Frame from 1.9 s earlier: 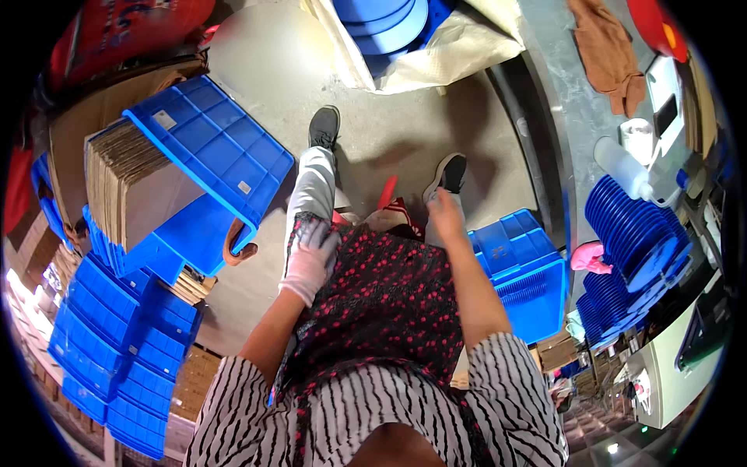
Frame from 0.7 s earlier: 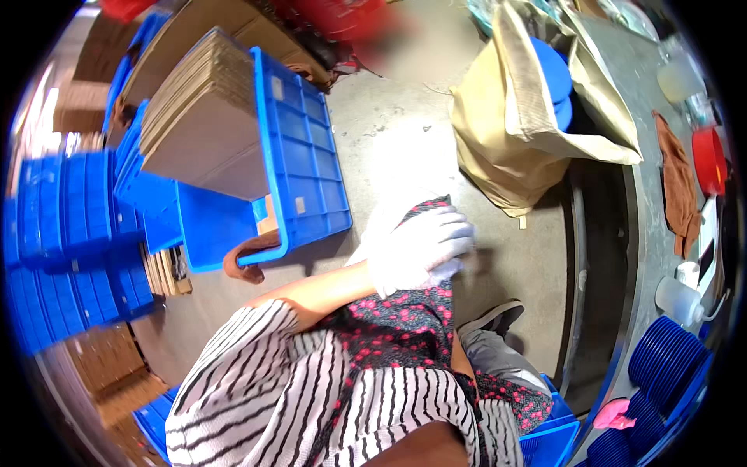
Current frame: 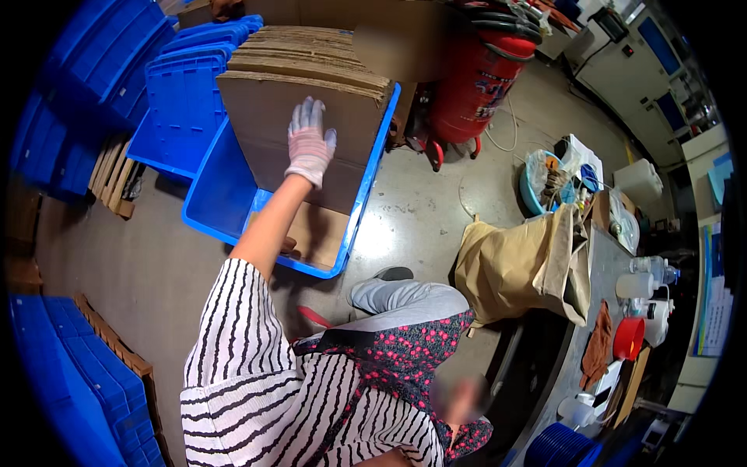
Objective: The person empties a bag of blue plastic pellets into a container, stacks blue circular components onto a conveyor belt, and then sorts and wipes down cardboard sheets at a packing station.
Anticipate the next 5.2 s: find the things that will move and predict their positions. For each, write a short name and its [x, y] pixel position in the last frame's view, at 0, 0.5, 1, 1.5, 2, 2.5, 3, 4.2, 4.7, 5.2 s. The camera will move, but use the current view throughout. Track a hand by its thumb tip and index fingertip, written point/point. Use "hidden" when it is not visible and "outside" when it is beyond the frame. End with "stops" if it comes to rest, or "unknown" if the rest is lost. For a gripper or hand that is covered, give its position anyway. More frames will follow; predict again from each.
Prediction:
creased cardboard sheet: hidden [290, 101] [290, 101] [296, 151] [273, 140] [342, 185] [428, 229] [511, 338] [545, 336] [546, 339]
creased cardboard sheet: [301, 140] [301, 140] [296, 168] [245, 205] stops
left hand: [331, 131]/[319, 101] [300, 109]/[307, 85] [299, 142]/[304, 114] [273, 126]/[269, 89] [256, 105]/[253, 86] [342, 353]/[368, 356] [379, 362]/[394, 361] [553, 352]/[598, 321] [610, 433]/[648, 414] [612, 178]/[613, 138]
right hand: [464, 381]/[464, 380] [451, 336]/[451, 333] [451, 340]/[453, 336] [451, 340]/[452, 336] [452, 340]/[454, 335] [494, 320]/[479, 301] [471, 337]/[492, 310] [488, 399]/[514, 401] [461, 458]/[491, 457] [462, 463]/[495, 458]

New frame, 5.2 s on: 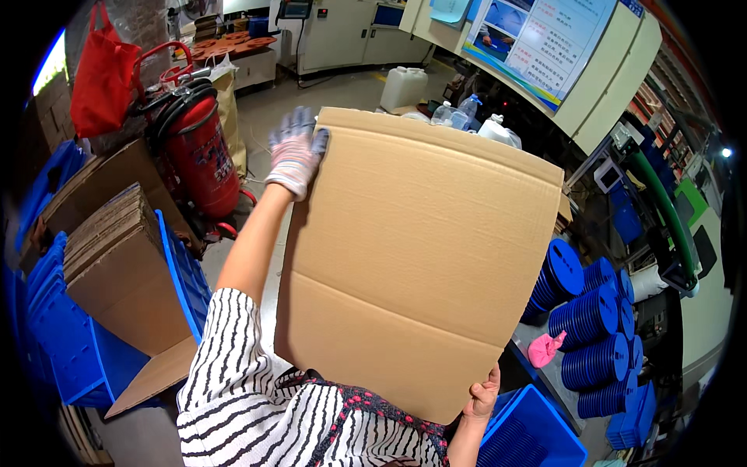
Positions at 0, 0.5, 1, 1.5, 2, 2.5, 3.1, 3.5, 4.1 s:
creased cardboard sheet: [414, 263] [400, 256] [381, 260] [378, 278] [390, 276] [384, 265] [354, 259] [337, 259] [359, 288]
brown cloth rag: [474, 223] [474, 223] [474, 223] [474, 223] [489, 220] [484, 195] [407, 166] [264, 183] [339, 334]
left hand: [325, 133]/[307, 110] [378, 175]/[382, 135] [271, 115]/[258, 88] [360, 179]/[357, 152] [473, 216]/[476, 207] [476, 170]/[471, 165] [413, 141]/[412, 134] [252, 158]/[248, 162] [350, 348]/[346, 342]
right hand: [472, 388]/[491, 358] [468, 375]/[486, 345] [457, 355]/[468, 327] [434, 333]/[441, 301] [433, 338]/[438, 315] [436, 334]/[437, 312] [405, 321]/[408, 296] [405, 328]/[414, 304] [414, 314]/[423, 296]

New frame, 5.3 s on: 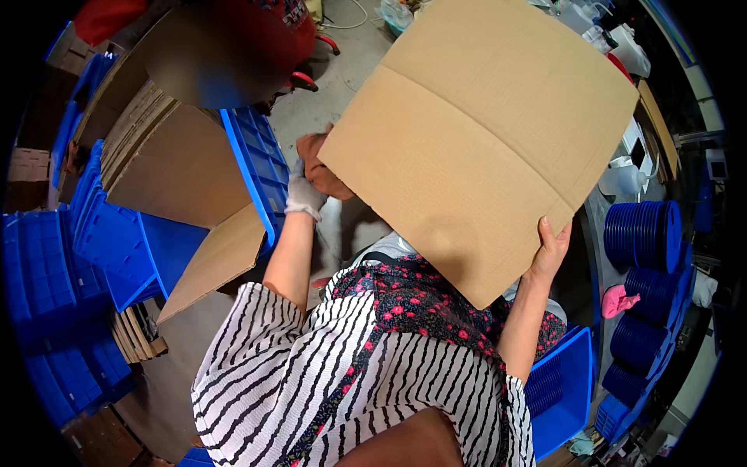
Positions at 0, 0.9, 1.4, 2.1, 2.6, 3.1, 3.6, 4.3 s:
creased cardboard sheet: [479, 134] [441, 59] [473, 6] outside [371, 142] [397, 93] [461, 73] [495, 106]
brown cloth rag: [321, 167] [269, 105] [461, 175] outside [326, 228] [312, 241] hidden [220, 121]
left hand: [301, 156]/[322, 147] [261, 88]/[270, 72] [472, 208]/[463, 175] [258, 41]/[260, 22] [301, 289]/[310, 260] [296, 238]/[280, 201] unknown
right hand: [543, 215]/[558, 197] [535, 96]/[544, 80] [512, 40]/[530, 33] [415, 73]/[393, 39] [517, 160]/[570, 145] [489, 172]/[493, 148] [522, 219]/[530, 186] [557, 220]/[558, 204]

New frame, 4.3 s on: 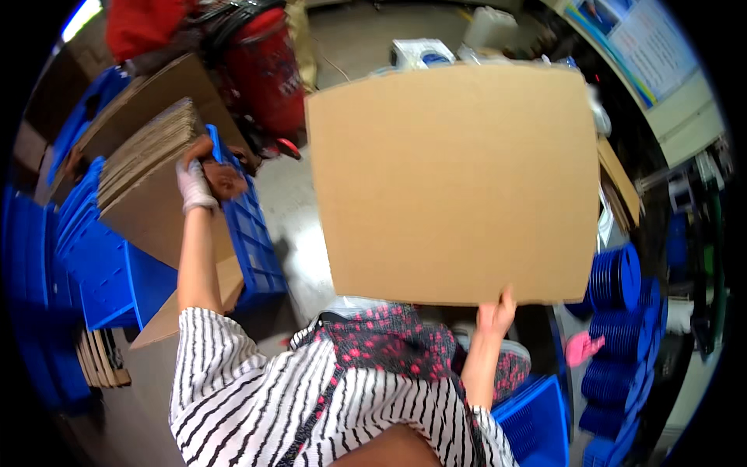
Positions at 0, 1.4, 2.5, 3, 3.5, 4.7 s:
creased cardboard sheet: [455, 187] [472, 195] [458, 195] [447, 190] [439, 195] [431, 206]
brown cloth rag: [219, 173] [145, 160] [109, 169] [223, 132] [141, 205] hidden
left hand: [196, 158]/[199, 153] [137, 156]/[136, 152] [133, 152]/[134, 154] [242, 120]/[248, 104] [181, 171]/[168, 164] [173, 210]/[181, 206]
right hand: [509, 285]/[510, 272] [538, 270]/[537, 260] [531, 255]/[526, 248] [521, 245]/[517, 237] [513, 246]/[508, 238] [507, 249]/[502, 242]

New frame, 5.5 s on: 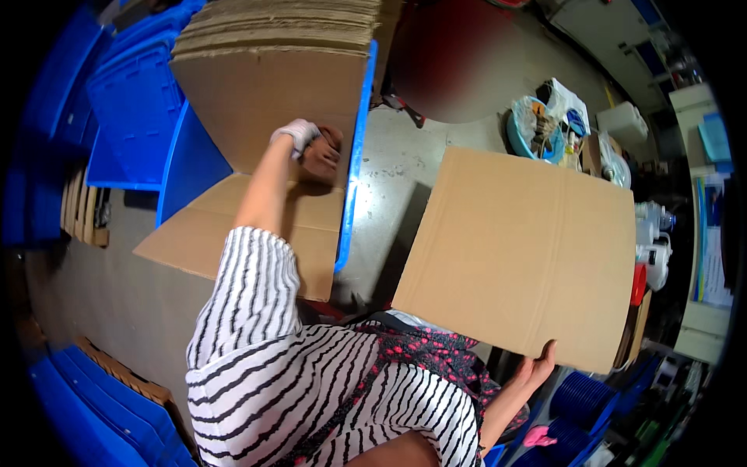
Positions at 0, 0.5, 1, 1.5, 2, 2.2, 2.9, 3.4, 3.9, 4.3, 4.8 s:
creased cardboard sheet: [525, 251] [552, 263] [606, 275] [543, 284] [563, 269] [570, 266] [592, 262] [580, 247] [641, 173] [599, 143] [521, 271]
brown cloth rag: [320, 158] [360, 132] [352, 134] stops
left hand: [321, 136]/[316, 138] [349, 155]/[356, 143] [520, 164]/[521, 153] [644, 223]/[652, 209] [647, 92]/[659, 117] [645, 101]/[674, 150] [488, 278]/[506, 264] [482, 216]/[486, 169] [532, 213]/[552, 192] [437, 212]/[437, 160] [389, 268]/[396, 240]
right hand: [556, 342]/[554, 329] [546, 359]/[552, 347] [557, 363]/[567, 352] [505, 341]/[515, 327] [527, 342]/[536, 334] [543, 348]/[553, 339] [579, 356]/[582, 327] [596, 350]/[599, 325] [667, 341]/[687, 295] unknown

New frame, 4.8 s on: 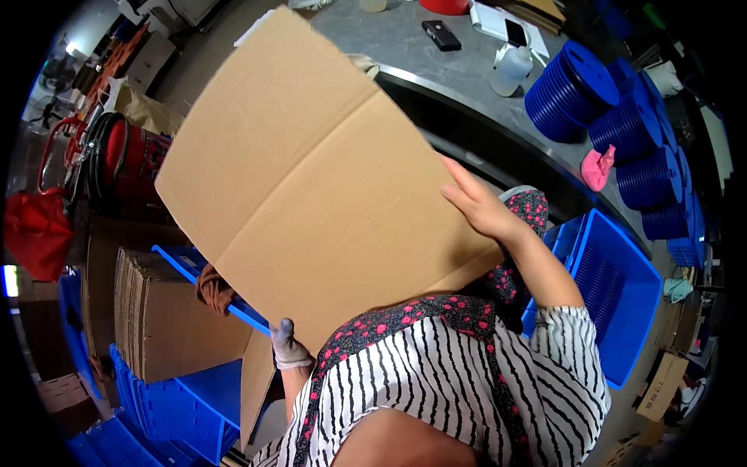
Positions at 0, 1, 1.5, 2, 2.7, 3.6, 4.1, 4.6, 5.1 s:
creased cardboard sheet: [321, 193] [263, 120] [301, 131] [303, 132] [286, 55] [634, 347] [651, 358] [604, 458] [610, 435]
left hand: [286, 321]/[280, 296] [230, 207]/[232, 193] [162, 211]/[163, 195] [197, 229]/[211, 217] [242, 226]/[248, 211] [458, 189]/[459, 194] [615, 363]/[620, 351] [560, 421]/[561, 420] [583, 407]/[594, 418]
right hand: [440, 188]/[433, 155] [384, 213]/[379, 194] [467, 222]/[461, 194] [485, 127]/[474, 105] [332, 209]/[337, 159] [592, 403]/[596, 399] [599, 405]/[606, 395] [586, 328]/[586, 330] [562, 356]/[565, 367]

